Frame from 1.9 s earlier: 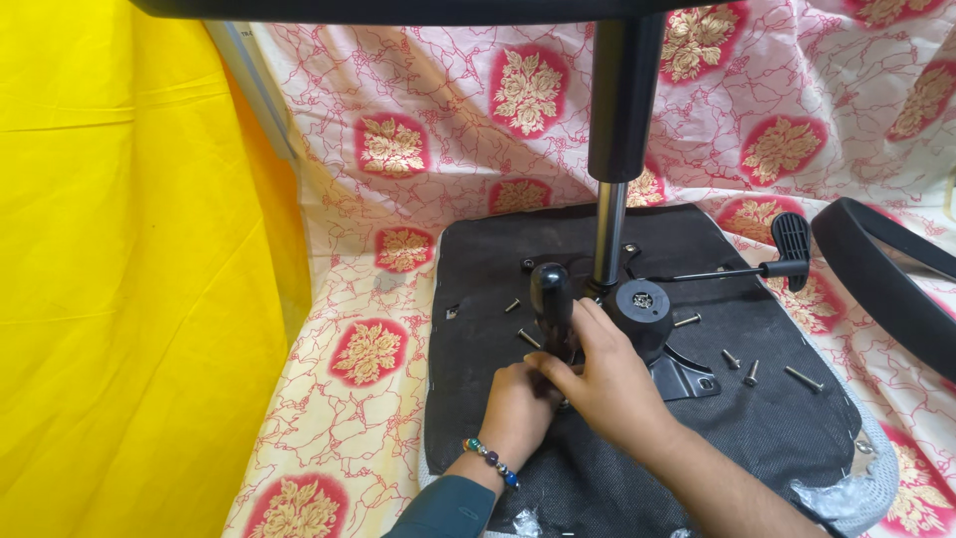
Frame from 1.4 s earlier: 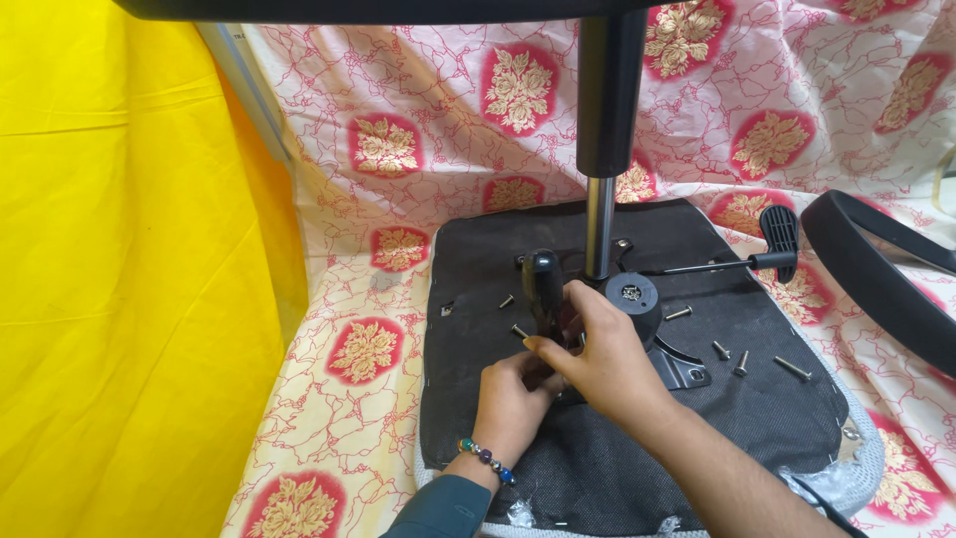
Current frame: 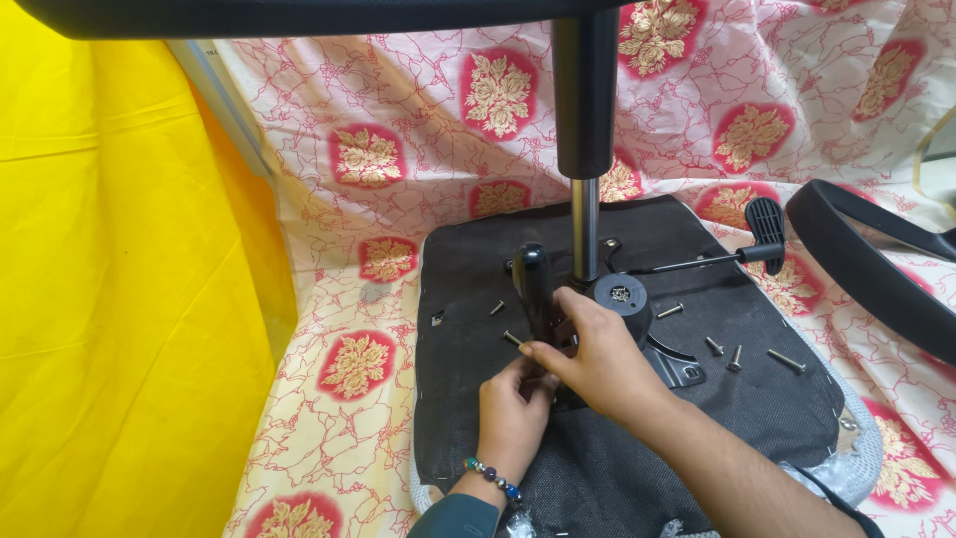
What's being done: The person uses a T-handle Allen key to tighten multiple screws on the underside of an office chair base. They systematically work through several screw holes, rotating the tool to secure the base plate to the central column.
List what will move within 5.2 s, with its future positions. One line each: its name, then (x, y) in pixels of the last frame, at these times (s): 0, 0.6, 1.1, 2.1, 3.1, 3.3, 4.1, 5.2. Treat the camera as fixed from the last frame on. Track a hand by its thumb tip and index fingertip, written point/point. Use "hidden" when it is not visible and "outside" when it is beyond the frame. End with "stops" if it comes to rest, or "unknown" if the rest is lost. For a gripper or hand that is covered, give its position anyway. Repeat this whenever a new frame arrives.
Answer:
right hand: (530, 349)/(554, 316) (546, 353)/(553, 328) (540, 352)/(532, 323) (524, 352)/(537, 314) (524, 359)/(518, 324) (517, 350)/(551, 325) (528, 350)/(560, 321) (526, 347)/(555, 318)

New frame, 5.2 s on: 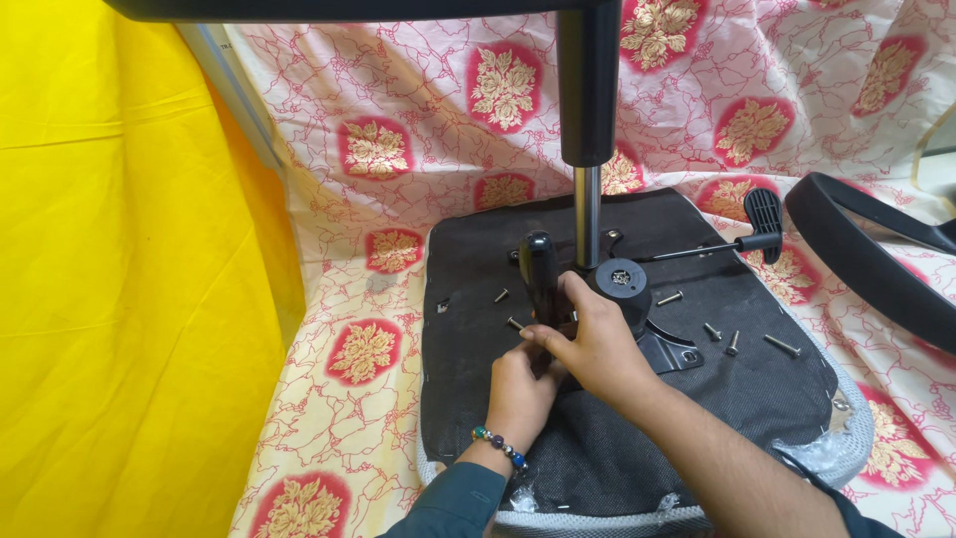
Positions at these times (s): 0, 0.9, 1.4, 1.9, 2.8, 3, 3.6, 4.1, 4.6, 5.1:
black-handled screwdriver: (544, 302) (536, 310) (531, 314) (548, 305) (541, 313) (548, 302) (538, 309) (527, 313) (544, 309) (544, 307)
right hand: (527, 333)/(555, 304) (514, 340)/(526, 304) (520, 344)/(545, 312) (528, 336)/(543, 299) (532, 344)/(520, 316) (532, 336)/(550, 310) (531, 342)/(547, 311) (528, 336)/(510, 307) (527, 332)/(519, 296) (530, 334)/(540, 305)

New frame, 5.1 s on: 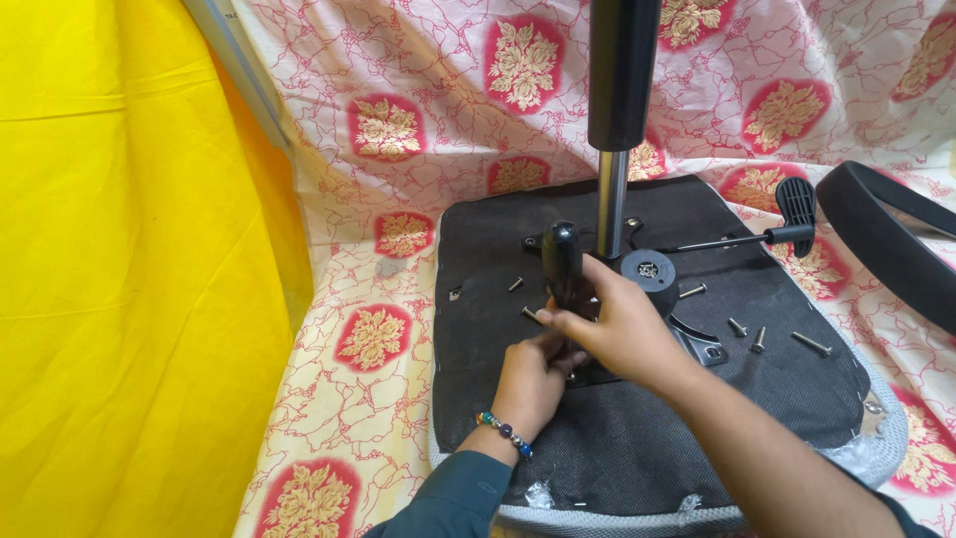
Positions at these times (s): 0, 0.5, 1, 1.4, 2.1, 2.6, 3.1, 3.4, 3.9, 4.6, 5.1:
black-handled screwdriver: (563, 293) (554, 296) (565, 296) (558, 296) (550, 309) (550, 307) (559, 288) (577, 288) (556, 297) stops
right hand: (548, 321)/(559, 291) (542, 322)/(570, 295) (554, 327)/(572, 302) (557, 320)/(543, 283) (549, 341)/(527, 315) (540, 334)/(553, 304) (554, 315)/(562, 275) (556, 314)/(581, 271) (543, 331)/(558, 306) (542, 328)/(574, 306) (560, 329)/(548, 302)

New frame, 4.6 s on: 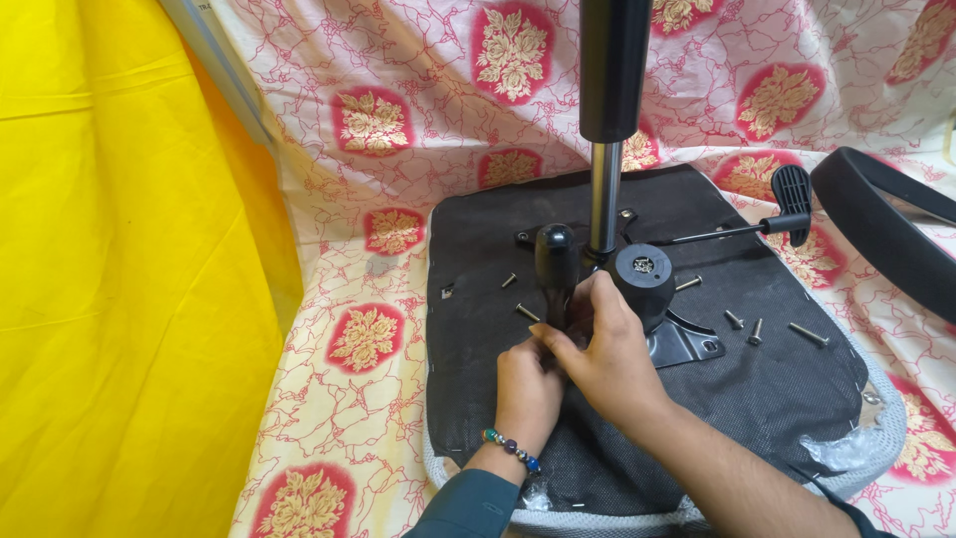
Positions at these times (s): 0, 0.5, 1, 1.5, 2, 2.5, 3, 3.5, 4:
black-handled screwdriver: (559, 296) (552, 298) (549, 299) (555, 296) (543, 304) (558, 291) (546, 299) (612, 260) (563, 342)
left hand: (562, 355)/(564, 348) (575, 348)/(566, 347) (572, 350)/(572, 345) (562, 358)/(565, 337) (570, 355)/(577, 348) (570, 356)/(575, 346) (570, 356)/(567, 341) (444, 336)/(447, 325) (505, 327)/(521, 283)
right hand: (541, 328)/(574, 306) (559, 329)/(547, 302) (546, 328)/(538, 274) (547, 325)/(563, 288) (554, 329)/(525, 277) (553, 321)/(558, 289) (540, 328)/(554, 289) (592, 285)/(601, 248) (557, 358)/(563, 322)

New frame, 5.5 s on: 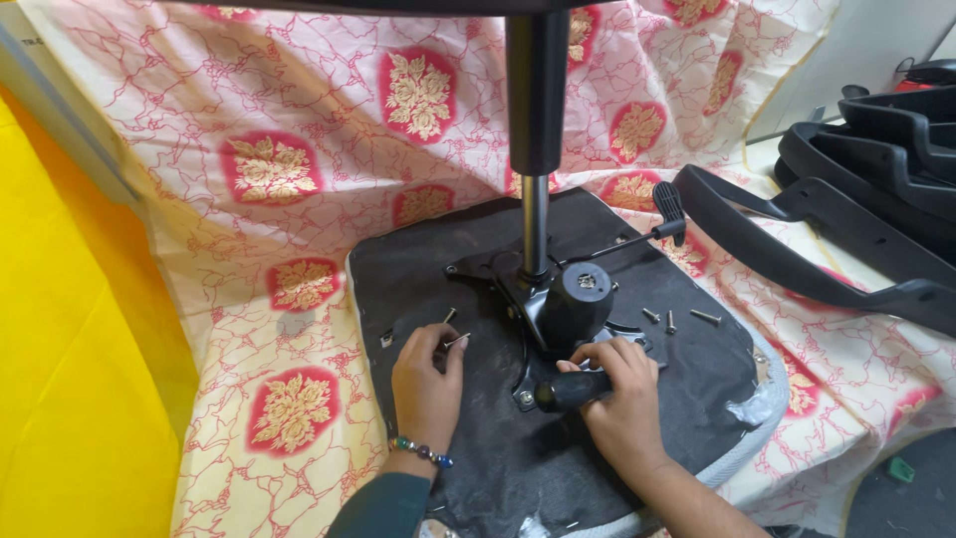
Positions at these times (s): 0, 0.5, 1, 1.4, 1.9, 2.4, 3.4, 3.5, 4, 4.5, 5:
black-handled screwdriver: (600, 384) (689, 322) (681, 319) (683, 302) (715, 310) (736, 318) (716, 318) (713, 316) (692, 299) (670, 271) (653, 275)
silver screw: (456, 342) hidden hidden hidden hidden (613, 341) (624, 344) (625, 344) (634, 344) (628, 338) hidden
left hand: (463, 337)/(453, 335) (615, 363)/(610, 361) (614, 347)/(621, 333) (615, 345)/(617, 330) (603, 341)/(614, 320) (613, 339)/(598, 308) (628, 344)/(633, 328) (628, 348)/(628, 321) (635, 346)/(632, 337) (635, 344)/(630, 331) (624, 346)/(624, 329)
right hand: (561, 366)/(578, 364) (651, 315)/(648, 328) (648, 340)/(641, 354) (665, 321)/(654, 363) (680, 317)/(654, 351) (688, 317)/(654, 335) (671, 324)/(647, 345) (671, 324)/(646, 344) (652, 330)/(647, 332) (643, 316)/(642, 317) (638, 318)/(635, 316)

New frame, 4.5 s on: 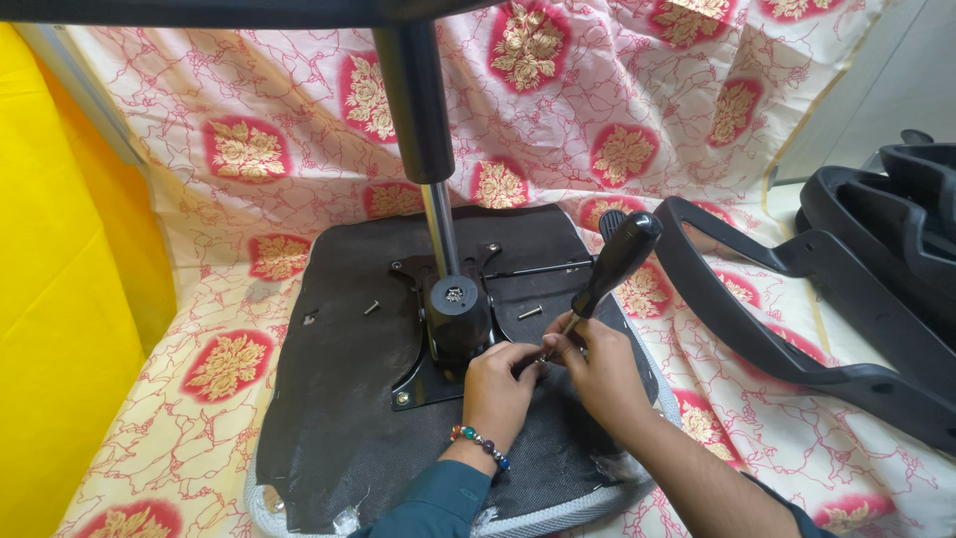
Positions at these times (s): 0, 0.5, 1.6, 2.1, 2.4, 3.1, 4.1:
black-handled screwdriver: (590, 297) (570, 298) (544, 305) (554, 304) (543, 310) (530, 293) (532, 283)
right hand: (552, 338)/(556, 340) (545, 339)/(546, 337) (525, 346)/(527, 321) (534, 334)/(534, 325) (533, 336)/(540, 319) (521, 318)/(514, 299) (519, 311)/(519, 289)

